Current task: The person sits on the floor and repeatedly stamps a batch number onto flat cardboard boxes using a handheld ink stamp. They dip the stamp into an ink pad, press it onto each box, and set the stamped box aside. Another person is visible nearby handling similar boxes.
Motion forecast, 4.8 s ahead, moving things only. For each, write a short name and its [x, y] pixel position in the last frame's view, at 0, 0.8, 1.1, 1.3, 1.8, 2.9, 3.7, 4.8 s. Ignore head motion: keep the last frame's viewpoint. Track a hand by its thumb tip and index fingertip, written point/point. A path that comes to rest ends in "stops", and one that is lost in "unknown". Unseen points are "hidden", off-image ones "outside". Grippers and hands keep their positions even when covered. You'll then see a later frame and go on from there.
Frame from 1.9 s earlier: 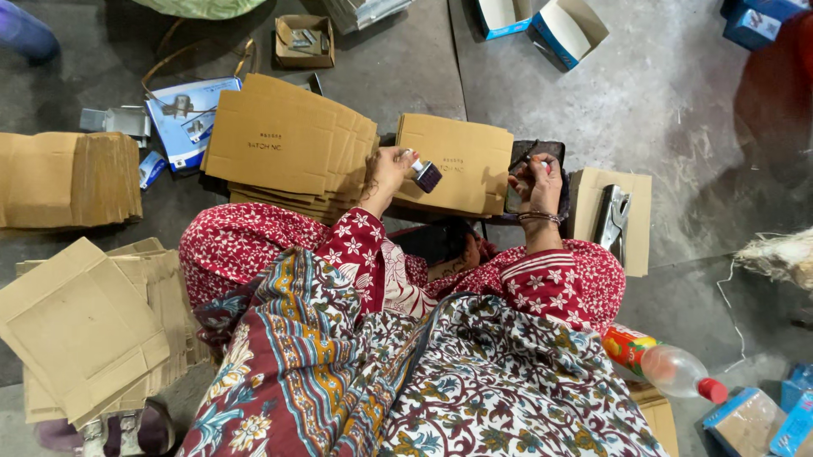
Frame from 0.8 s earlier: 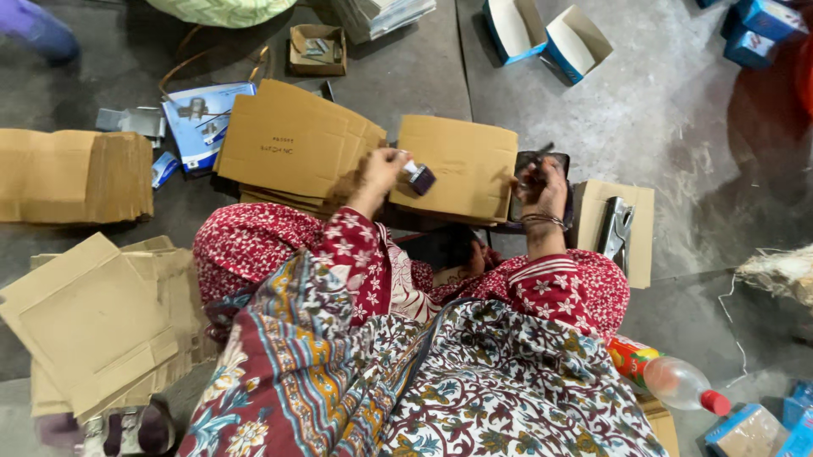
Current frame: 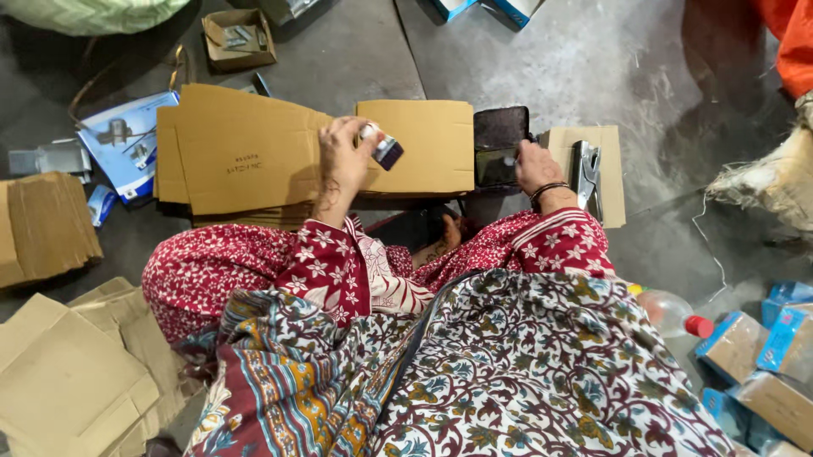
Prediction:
square stamp with white handle: [382, 147] [372, 141] [366, 138] [361, 139] [381, 123] [379, 147] [386, 155] [262, 126]
narrow stamp with red and white handle: [511, 161] [503, 148] [439, 143] [414, 147] [428, 132] [469, 130] [477, 126] [398, 77]
flat brown cardboard box: [417, 146] [417, 146] [417, 146] [417, 146] [417, 146] [417, 146] [417, 146] [295, 118]
left hand: [379, 135]/[367, 125] [371, 133]/[360, 120] [369, 130]/[360, 118] [366, 131]/[355, 119] [388, 122]/[378, 107] [367, 119]/[368, 129] [374, 130]/[371, 130] [241, 91]/[243, 93]
right hand: [517, 158]/[520, 151] [509, 143]/[513, 137] [448, 144]/[451, 137] [420, 144]/[420, 137] [436, 130]/[438, 122] [465, 121]/[473, 112] [472, 119]/[478, 115] [405, 78]/[408, 74]

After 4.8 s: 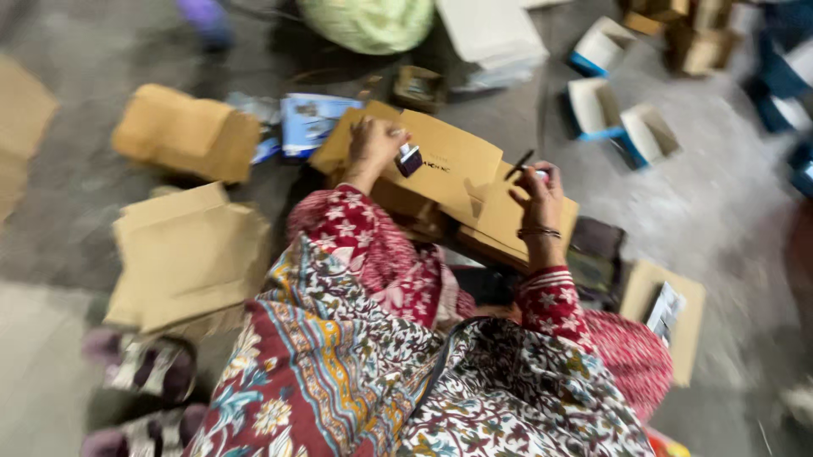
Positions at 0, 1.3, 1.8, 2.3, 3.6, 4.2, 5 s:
square stamp with white handle: [406, 157] hidden hidden hidden [451, 213] [462, 230] [476, 190]
narrow stamp with red and white handle: [527, 169] hidden hidden hidden [550, 229] [569, 240] [501, 228]
flat brown cardboard box: [438, 163] [388, 150] stops
left hand: [408, 128]/[406, 130] [554, 251]/[558, 230] [586, 250]/[592, 229] unknown
right hand: [533, 172]/[536, 171] [635, 249]/[645, 248] [638, 249]/[646, 253] [636, 258]/[645, 258] [553, 225]/[558, 225] [569, 230]/[577, 229] [512, 226]/[513, 216]

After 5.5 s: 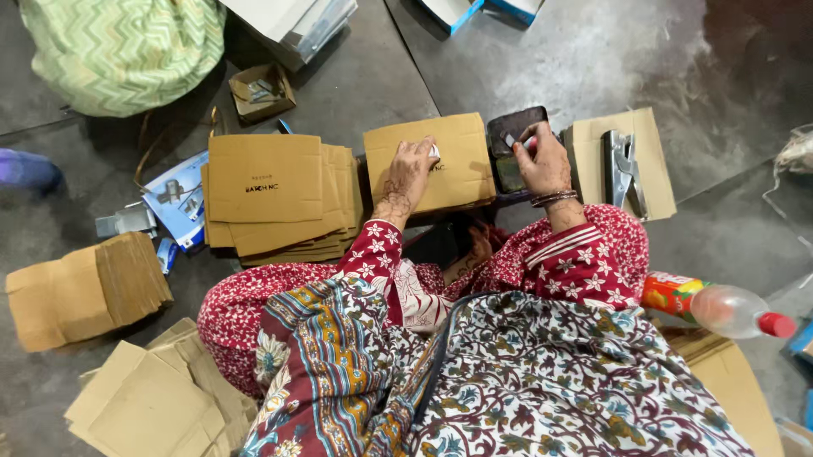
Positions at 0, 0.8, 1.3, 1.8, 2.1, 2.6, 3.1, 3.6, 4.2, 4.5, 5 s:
square stamp with white handle: [433, 155] [390, 172] [400, 175] [261, 190] [458, 152] [457, 141] [457, 130] [435, 154] [434, 149] [355, 144] [379, 153]
narrow stamp with red and white handle: [520, 143] [474, 148] [481, 142] [389, 150] [593, 113] [621, 135] [608, 126] [555, 143] [509, 143] [433, 171] [465, 131]
flat brown cardboard box: [423, 163] [423, 163] [420, 160] [263, 187] stops
left hand: [437, 160]/[435, 142] [371, 150]/[372, 150] [382, 155]/[383, 155] [248, 173]/[242, 174] [455, 152]/[448, 136] [524, 174]/[525, 168] [463, 139]/[459, 121] [437, 161]/[436, 143] [432, 142]/[430, 130] [347, 142]/[337, 132] [357, 150]/[358, 148]
right hand: [515, 144]/[527, 135] [466, 137]/[472, 132] [474, 135]/[481, 129] [382, 144]/[385, 135] [590, 108]/[597, 111] [626, 137]/[633, 136] [613, 124]/[619, 125] [550, 136]/[561, 132] [508, 145]/[515, 137] [441, 171]/[439, 159] [457, 133]/[464, 121]

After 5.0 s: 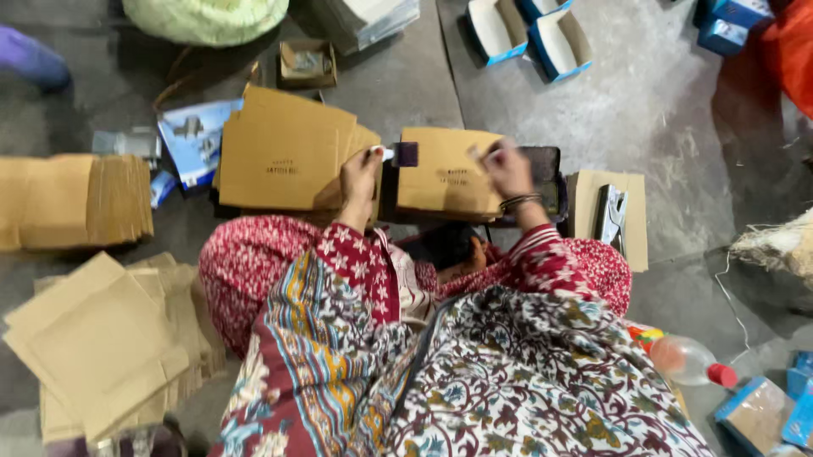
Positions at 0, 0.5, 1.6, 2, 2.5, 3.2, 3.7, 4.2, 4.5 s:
square stamp with white handle: [400, 154] [427, 177] [429, 186] [389, 172] [357, 149] [447, 152] [461, 158] [429, 184] [426, 184]
narrow stamp with red and white handle: [485, 155] [503, 167] [521, 169] [494, 148] [453, 177] [503, 158] [526, 174] [509, 167] [509, 167]
flat brown cardboard box: [450, 170] [450, 170] [450, 170] [420, 155] [289, 152] stops
left hand: [381, 145]/[382, 144] [413, 158]/[417, 159] [427, 169]/[416, 173] [379, 156]/[370, 157] [352, 141]/[343, 137] [455, 155]/[451, 138] [463, 148]/[463, 143] [418, 165]/[418, 165] [422, 166]/[413, 163]
right hand: [478, 155]/[486, 146] [498, 155]/[506, 153] [521, 158]/[530, 156] [492, 148]/[498, 145] [457, 180]/[460, 169] [497, 163]/[505, 157] [517, 165]/[528, 161] [502, 158]/[510, 155] [505, 158]/[512, 156]

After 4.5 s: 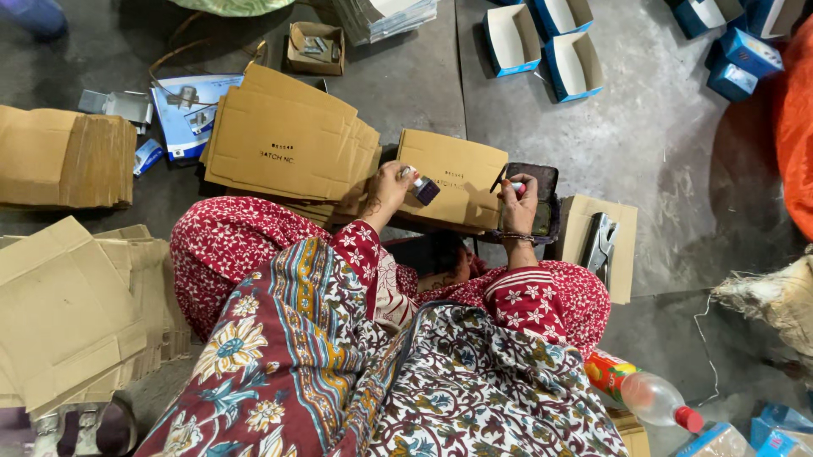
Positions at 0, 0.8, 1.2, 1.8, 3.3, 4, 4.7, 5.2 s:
square stamp with white handle: [422, 188] [341, 142] [410, 155] [462, 169] [419, 190] [307, 140] [419, 150] [465, 175]
narrow stamp with red and white handle: [507, 182] [453, 165] [448, 192] [525, 190] [511, 183] [437, 151] [446, 186] [527, 193]
flat brown cardboard box: [451, 178] [276, 134] [276, 132] [276, 132] [276, 132] hidden hidden hidden
flat brown cardboard box: hidden [450, 178] [450, 178] [450, 178] [450, 178] [278, 132] stops
left hand: [420, 169]/[411, 165] [330, 132]/[318, 124] [412, 150]/[402, 138] [468, 173]/[469, 157] [418, 170]/[411, 168] [297, 122]/[283, 119] [427, 149]/[419, 135] [466, 175]/[472, 167]
right hand: [503, 172]/[511, 171] [446, 165]/[460, 162] [448, 195]/[454, 184] [517, 187]/[530, 184] [509, 172]/[519, 171] [429, 153]/[438, 146] [448, 184]/[456, 174] [519, 190]/[532, 186]

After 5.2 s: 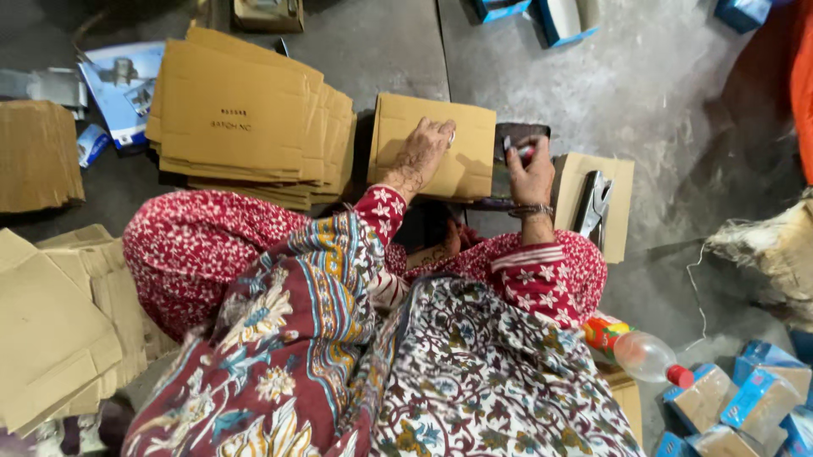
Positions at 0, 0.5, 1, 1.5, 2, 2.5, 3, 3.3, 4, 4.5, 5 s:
square stamp with white handle: [450, 135] [401, 128] [411, 151] [262, 111] [378, 117] [442, 124] [424, 108] [397, 145] [401, 151] [380, 139] [318, 110]
narrow stamp with red and white handle: [517, 150] [497, 142] [499, 140] [399, 121] [425, 154] [505, 138] [502, 152] [484, 142] [500, 141] [488, 120] [430, 140]
flat brown cardboard box: [433, 146] [433, 146] [433, 146] [239, 106] [232, 103] [232, 103] [232, 103] [232, 103] [232, 103] [232, 103] hidden
flat brown cardboard box: hidden hidden hidden [431, 143] [431, 143] [431, 143] [431, 143] [431, 143] [431, 143] [417, 123] [223, 106]
left hand: [451, 135]/[456, 125] [387, 106]/[386, 101] [400, 130]/[398, 129] [251, 88]/[236, 83] [384, 109]/[375, 100] [443, 122]/[447, 109] [427, 97]/[424, 93] [388, 115]/[387, 115] [394, 127]/[392, 127] [371, 114]/[366, 111] [313, 90]/[296, 81]
right hand: [509, 147]/[522, 142] [490, 131]/[500, 127] [492, 127]/[501, 126] [395, 121]/[404, 111] [432, 159]/[430, 142] [494, 138]/[509, 131] [490, 136]/[502, 132] [479, 132]/[488, 127] [498, 131]/[507, 128] [484, 114]/[493, 113] [433, 140]/[437, 128]

